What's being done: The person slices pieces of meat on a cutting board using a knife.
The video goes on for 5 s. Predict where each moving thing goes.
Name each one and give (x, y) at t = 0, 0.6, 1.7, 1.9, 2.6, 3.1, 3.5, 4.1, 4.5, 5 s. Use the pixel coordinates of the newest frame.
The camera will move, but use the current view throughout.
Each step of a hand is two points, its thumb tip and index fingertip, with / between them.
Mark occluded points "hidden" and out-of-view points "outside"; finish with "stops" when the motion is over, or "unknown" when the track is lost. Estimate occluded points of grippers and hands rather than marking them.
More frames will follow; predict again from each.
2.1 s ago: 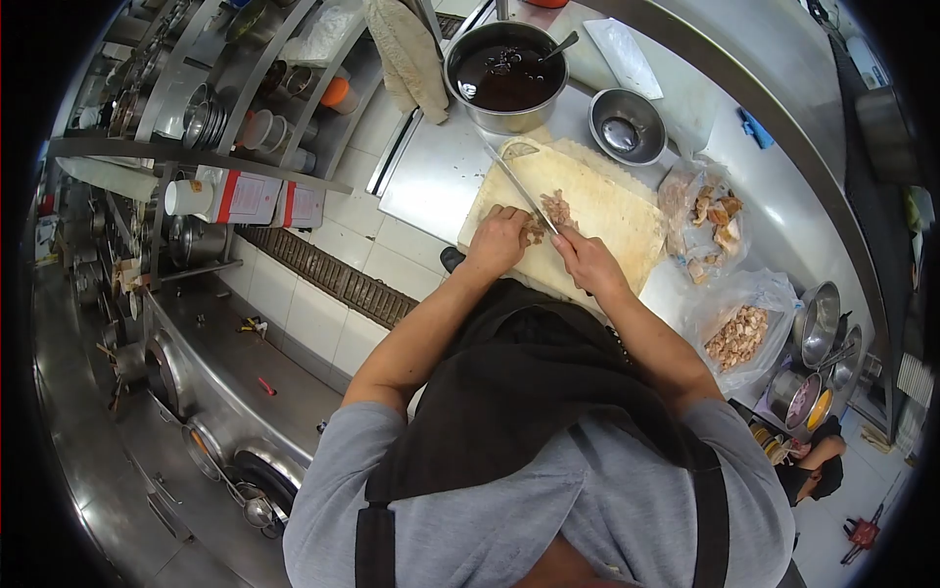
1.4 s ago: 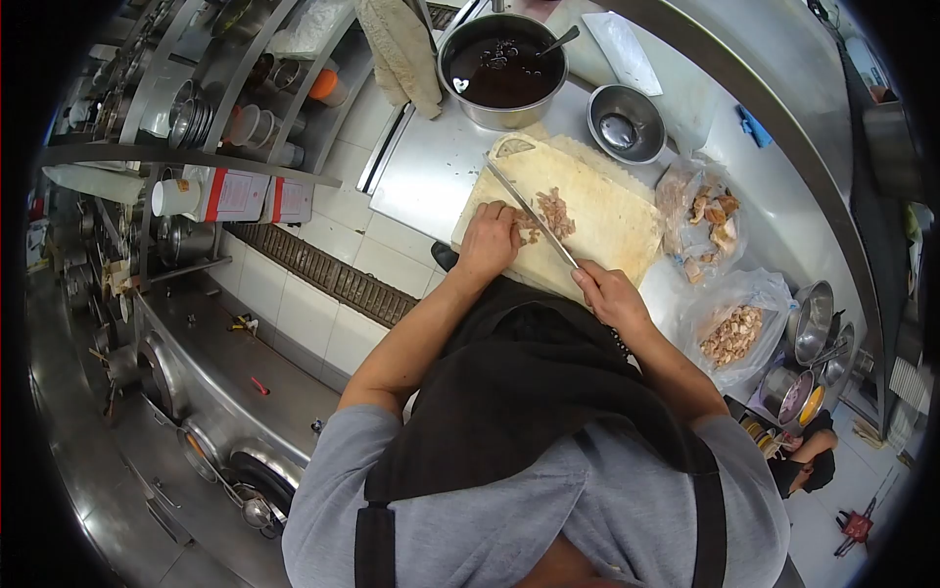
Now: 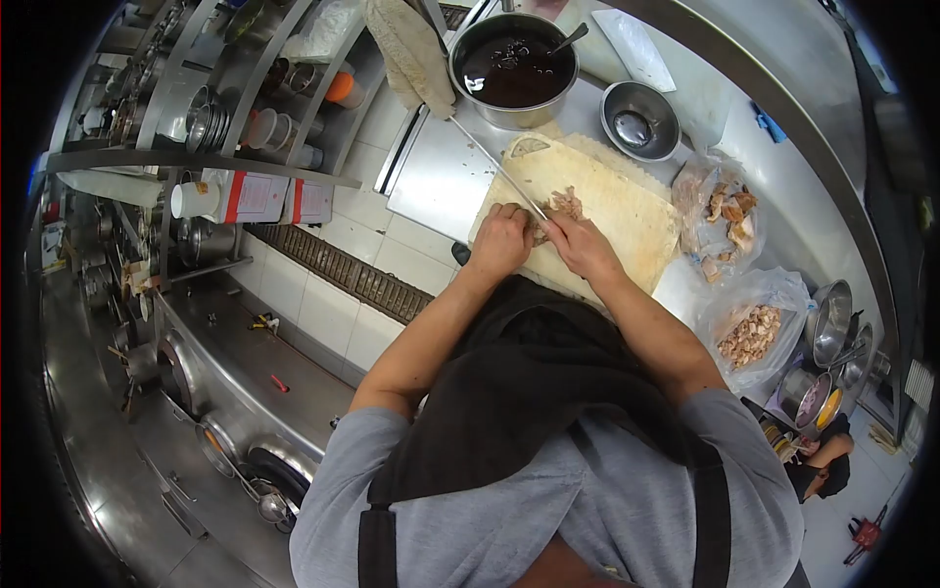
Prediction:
steel cleaver: (508, 176) (508, 177) (516, 214) (520, 219) (527, 225) (490, 191) (602, 231) (600, 253) (614, 266) (574, 267)
left hand: (526, 226)/(525, 221) (522, 228)/(520, 223) (520, 236)/(516, 223) (520, 233)/(513, 224) (517, 236)/(513, 223) (516, 234)/(513, 230) (531, 213)/(534, 199) (468, 149)/(464, 145) (484, 147)/(484, 145) (500, 140)/(499, 140)
right hand: (547, 222)/(547, 216) (539, 223)/(539, 224) (552, 259)/(556, 259) (550, 257)/(556, 257) (565, 267)/(570, 275) (527, 234)/(530, 232) (622, 295)/(625, 281) (611, 314)/(621, 296) (609, 332)/(622, 317) (562, 334)/(580, 321)

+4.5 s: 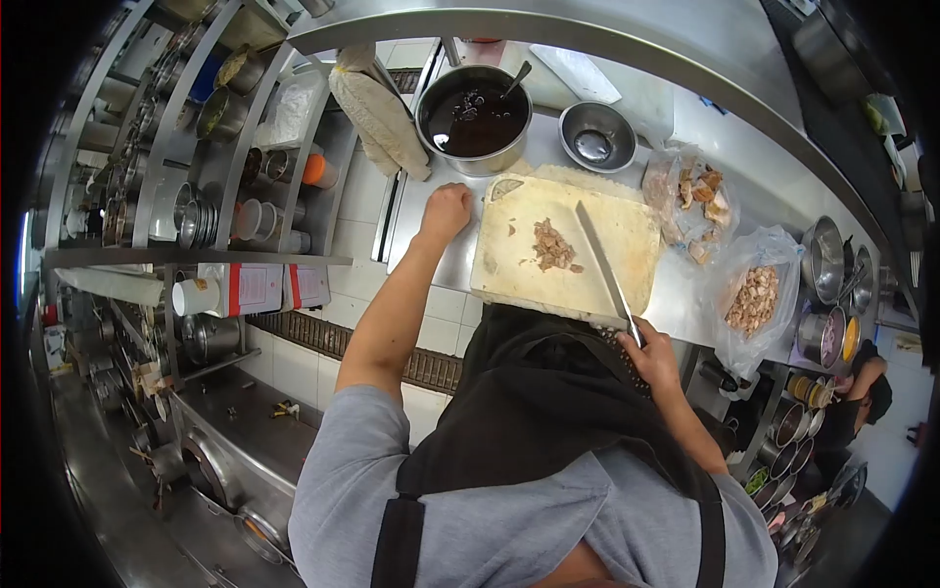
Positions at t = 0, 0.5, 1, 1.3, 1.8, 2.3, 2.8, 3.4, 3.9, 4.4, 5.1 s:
steel cleaver: (608, 275) (572, 286) (600, 329) (554, 301) (656, 313) (754, 382) (681, 310) (661, 293) (638, 295) (561, 268) (534, 265)
pile of diced meat: (552, 247) (552, 247) (557, 258) (549, 257) (667, 261) hidden hidden hidden hidden hidden hidden
pale chunk of meat: hidden hidden hidden hidden hidden hidden hidden (703, 207) (591, 211) (511, 247) (509, 256)
left hand: (464, 198)/(463, 196) (478, 188)/(476, 188) (562, 268)/(567, 243) (557, 262)/(561, 235) (687, 265)/(691, 245) (801, 291)/(801, 286) (706, 226)/(705, 221) (686, 218)/(679, 207) (579, 206)/(583, 199) (513, 258)/(508, 241) (508, 260)/(508, 249)
right hand: (620, 335)/(628, 319) (578, 349)/(591, 333) (575, 375)/(577, 374) (534, 344)/(541, 342) (629, 350)/(629, 345) (718, 414)/(718, 410) (687, 370)/(692, 355) (667, 356)/(674, 339) (646, 358)/(655, 334) (587, 320)/(593, 308) (574, 312)/(570, 313)

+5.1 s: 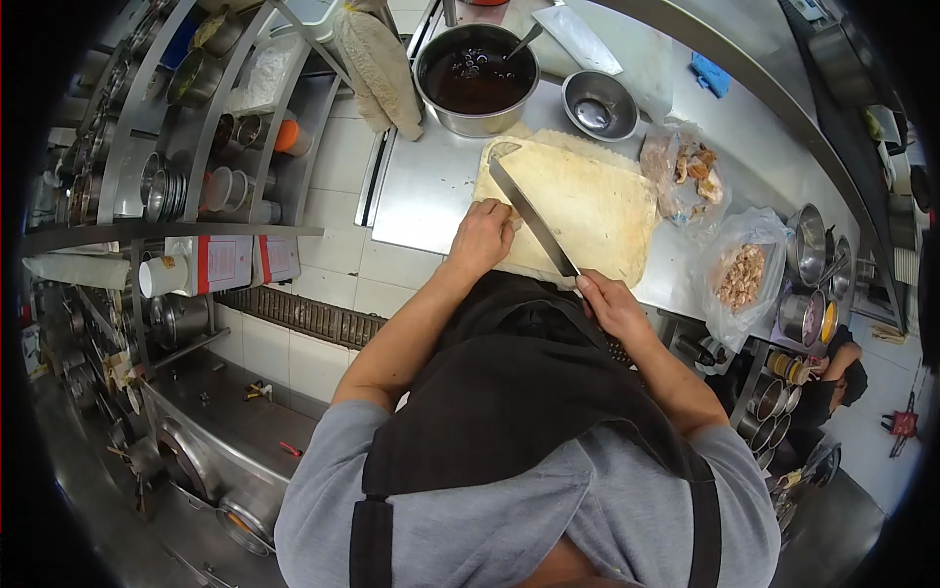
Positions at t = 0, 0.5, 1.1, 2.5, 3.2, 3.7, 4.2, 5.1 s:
steel cleaver: (539, 229) (530, 216) (533, 233) (491, 190) (518, 217) (585, 232) (622, 207) (622, 213)
pale chunk of meat: (513, 219) (511, 221) (518, 229) (511, 236) (541, 217) (535, 234) (535, 234) (551, 208)
left hand: (508, 224)/(508, 213) (505, 225)/(507, 213) (511, 233)/(515, 220) (515, 236)/(512, 219) (536, 210)/(542, 202) (553, 146)/(559, 135) (511, 230)/(516, 223) (536, 208)/(536, 204)
right hand: (581, 279)/(574, 280) (564, 256)/(558, 269) (565, 274)/(563, 272) (526, 238)/(526, 237) (563, 266)/(563, 244) (613, 297)/(617, 272) (626, 260)/(636, 242) unknown

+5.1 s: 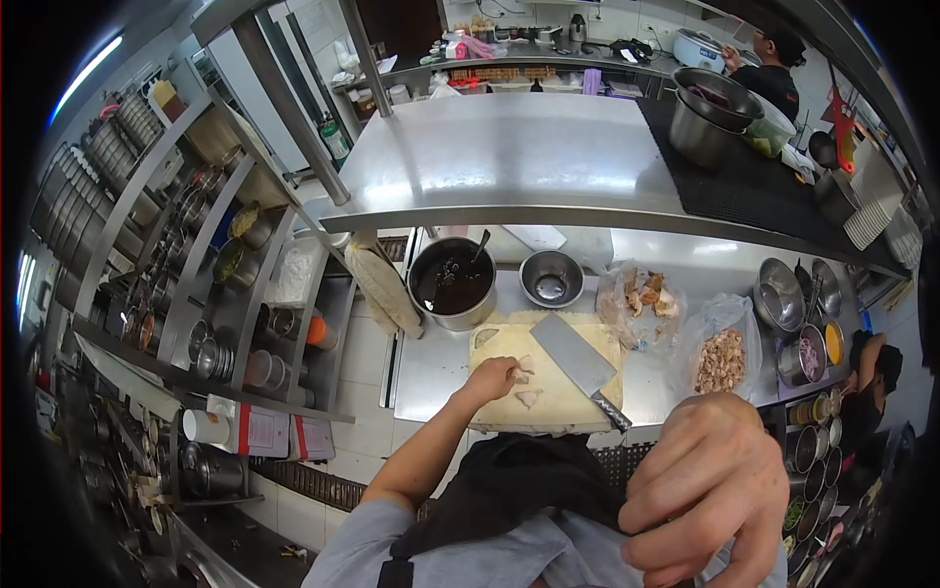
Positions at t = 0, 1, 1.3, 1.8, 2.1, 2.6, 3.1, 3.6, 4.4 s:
steel cleaver: (579, 362) (579, 362) (575, 359) (564, 367) (535, 386) (536, 387) (516, 390) (487, 382) (487, 382)
pale chunk of meat: (524, 372) (528, 393) (529, 394) (498, 384) stops
left hand: (513, 375)/(514, 372) (525, 376)/(528, 367) (521, 383)/(524, 372) (496, 392)/(496, 373) (489, 398)/(487, 373) (490, 400)/(490, 384) stops
right hand: (650, 581)/outside (612, 407)/(614, 394) (610, 418)/(608, 390) (595, 417)/(601, 393) (566, 434)/(568, 411) (561, 421)/(564, 411) (558, 418)/(560, 425) (526, 404)/(531, 407) (521, 403)/(525, 405)

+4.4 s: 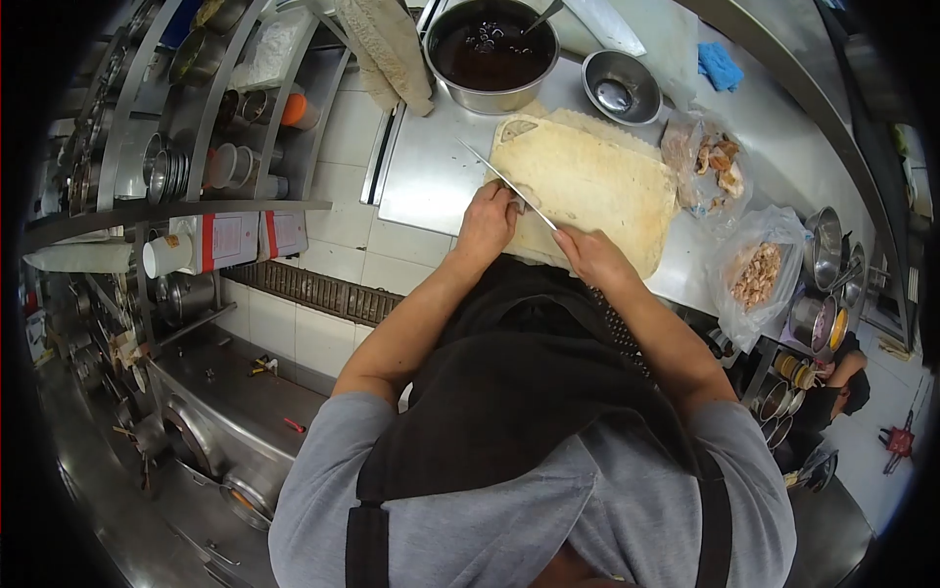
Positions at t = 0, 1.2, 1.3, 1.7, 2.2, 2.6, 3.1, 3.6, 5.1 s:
steel cleaver: (523, 197) (508, 192) (512, 196) (550, 198) (532, 214) (539, 231) (551, 230) (615, 233) (587, 227)
pale chunk of meat: (523, 200) (526, 196) (527, 196) (542, 203) (542, 196) (534, 188) (545, 195) (538, 201) (549, 207)
left hand: (513, 207)/(514, 197) (499, 199)/(499, 194) (500, 196)/(499, 194) (511, 212)/(513, 205) (529, 196)/(522, 191) (532, 155)/(541, 152) (536, 191)/(540, 192) (513, 195)/(546, 167) (549, 222)/(543, 192)
right hand: (557, 234)/(557, 235) (549, 231)/(549, 230) (555, 241)/(553, 237) (593, 252)/(595, 231) (588, 254)/(576, 225) (588, 278)/(579, 250) (605, 282)/(598, 251) (623, 300)/(629, 277) (601, 295)/(605, 280)

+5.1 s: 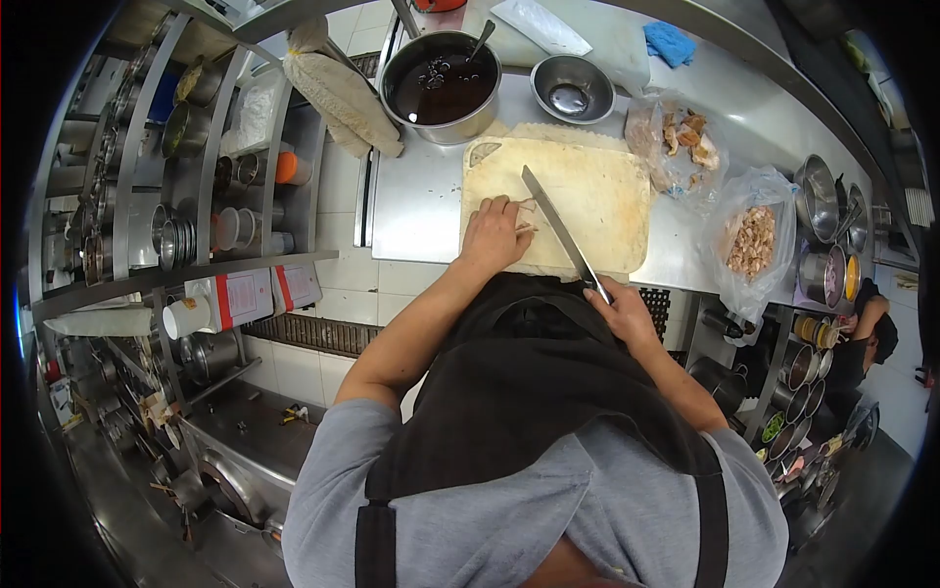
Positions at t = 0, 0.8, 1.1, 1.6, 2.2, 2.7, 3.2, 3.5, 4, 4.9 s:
steel cleaver: (561, 231) (551, 225) (547, 225) (528, 221) (495, 194) (516, 204) (539, 222) (541, 221) (542, 231) (501, 207)
left hand: (526, 234)/(515, 206) (523, 236)/(508, 203) (521, 227)/(503, 200) (501, 219)/(497, 207) (502, 217)/(497, 210) (495, 229)/(485, 209) (483, 209)/(480, 199) (528, 225)/(496, 199) (511, 228)/(493, 196) (499, 224)/(496, 210)
right hand: (587, 293)/(590, 278) (581, 277)/(584, 264) (576, 278)/(579, 262) (572, 264)/(570, 263) (533, 230)/(535, 232) (556, 241)/(555, 239) (578, 263)/(578, 269) (580, 262)/(579, 270) (582, 270)/(581, 269) (543, 242)/(547, 243)

